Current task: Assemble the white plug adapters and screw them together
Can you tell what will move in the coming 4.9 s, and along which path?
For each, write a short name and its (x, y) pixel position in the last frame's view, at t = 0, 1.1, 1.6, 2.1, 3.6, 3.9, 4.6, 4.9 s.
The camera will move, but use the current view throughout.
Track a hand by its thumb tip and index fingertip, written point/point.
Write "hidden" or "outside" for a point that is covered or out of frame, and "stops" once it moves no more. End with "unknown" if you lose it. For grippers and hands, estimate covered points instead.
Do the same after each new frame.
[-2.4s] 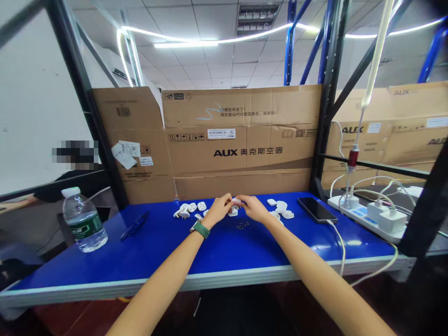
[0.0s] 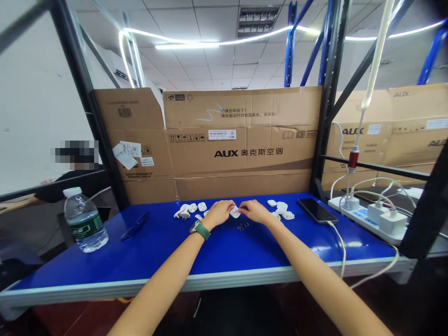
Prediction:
left hand: (234, 207)/(237, 209) (232, 214)/(235, 214) (233, 214)/(236, 214) (233, 215)/(236, 215) (237, 220)/(237, 215) stops
right hand: (239, 210)/(239, 211) (245, 222)/(241, 223) (245, 223)/(241, 223) (246, 221)/(243, 223) (241, 212)/(238, 213) stops

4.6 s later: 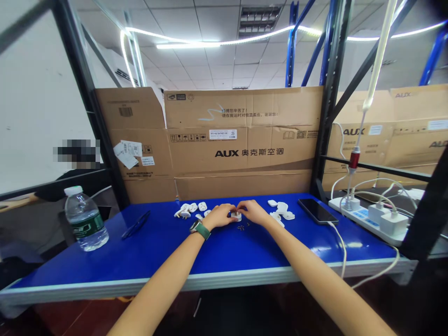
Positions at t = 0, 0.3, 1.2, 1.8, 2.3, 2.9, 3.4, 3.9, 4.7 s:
right hand: (240, 211)/(236, 212) (240, 211)/(236, 212) (240, 213)/(236, 212) (241, 215)/(238, 215) (246, 218)/(245, 216) (245, 215)/(241, 215) (246, 213)/(242, 213) (240, 217)/(236, 216) (240, 216)/(236, 216)

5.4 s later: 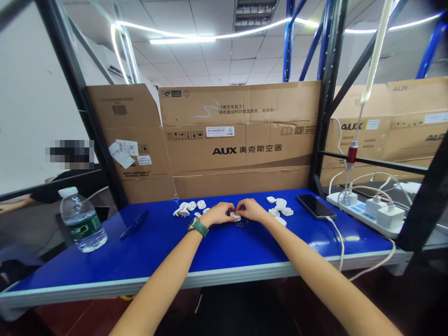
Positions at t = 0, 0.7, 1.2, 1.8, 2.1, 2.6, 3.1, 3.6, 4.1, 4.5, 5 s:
right hand: (238, 213)/(236, 213) (238, 213)/(235, 213) (238, 213)/(235, 213) (244, 186)/(246, 195) (255, 180)/(258, 196) (247, 185)/(252, 200) (248, 184)/(252, 200) (248, 183)/(251, 199) (243, 192)/(242, 194) stops

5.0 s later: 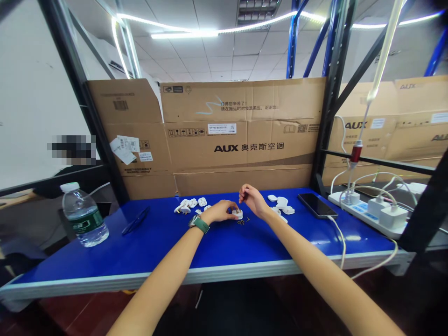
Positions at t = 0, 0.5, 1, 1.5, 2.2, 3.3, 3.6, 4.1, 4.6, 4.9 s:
right hand: (245, 190)/(246, 193) (240, 190)/(238, 191) (237, 197)/(237, 190) (238, 196)/(238, 191) (238, 196)/(238, 191) (239, 195)/(235, 187) (237, 197)/(234, 192) (242, 194)/(237, 183) (241, 195)/(234, 186) (240, 196)/(234, 187)

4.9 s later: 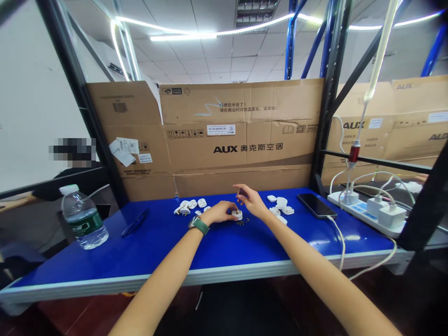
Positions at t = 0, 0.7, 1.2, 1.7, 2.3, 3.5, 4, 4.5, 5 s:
right hand: (239, 196)/(234, 187) (238, 198)/(233, 189) (240, 194)/(234, 185) (238, 195)/(234, 190) (239, 193)/(236, 188) (241, 193)/(236, 186) (241, 194)/(239, 191) stops

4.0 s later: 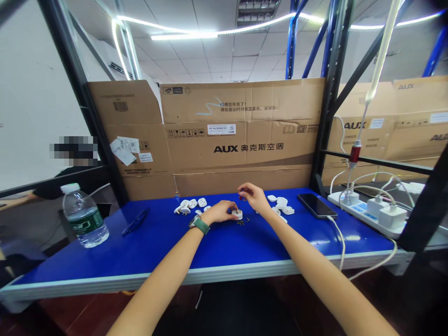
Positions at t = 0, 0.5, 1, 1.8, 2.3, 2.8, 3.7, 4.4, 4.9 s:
small red screwdriver: (240, 197) (242, 197) (243, 197) hidden hidden hidden (258, 206) hidden hidden
white plug base with pins: hidden hidden hidden hidden hidden (209, 211) (226, 195) (232, 207) (233, 206)
white plug cover: hidden hidden hidden (259, 210) (259, 209) (256, 208) (250, 185) (238, 203) (237, 203)
left hand: (238, 219)/(238, 212) (239, 219)/(238, 212) (239, 219)/(238, 212) (238, 205)/(233, 201) (226, 206)/(228, 200) (210, 207)/(208, 207) (231, 200)/(225, 195) (240, 218)/(233, 210) (240, 213)/(232, 208)
right hand: (241, 194)/(239, 191) (241, 194)/(241, 192) (241, 194)/(242, 192) (252, 191)/(249, 191) (261, 214)/(256, 208) (256, 212)/(253, 204) (256, 179)/(245, 180) (243, 210)/(235, 199) (240, 210)/(235, 205)

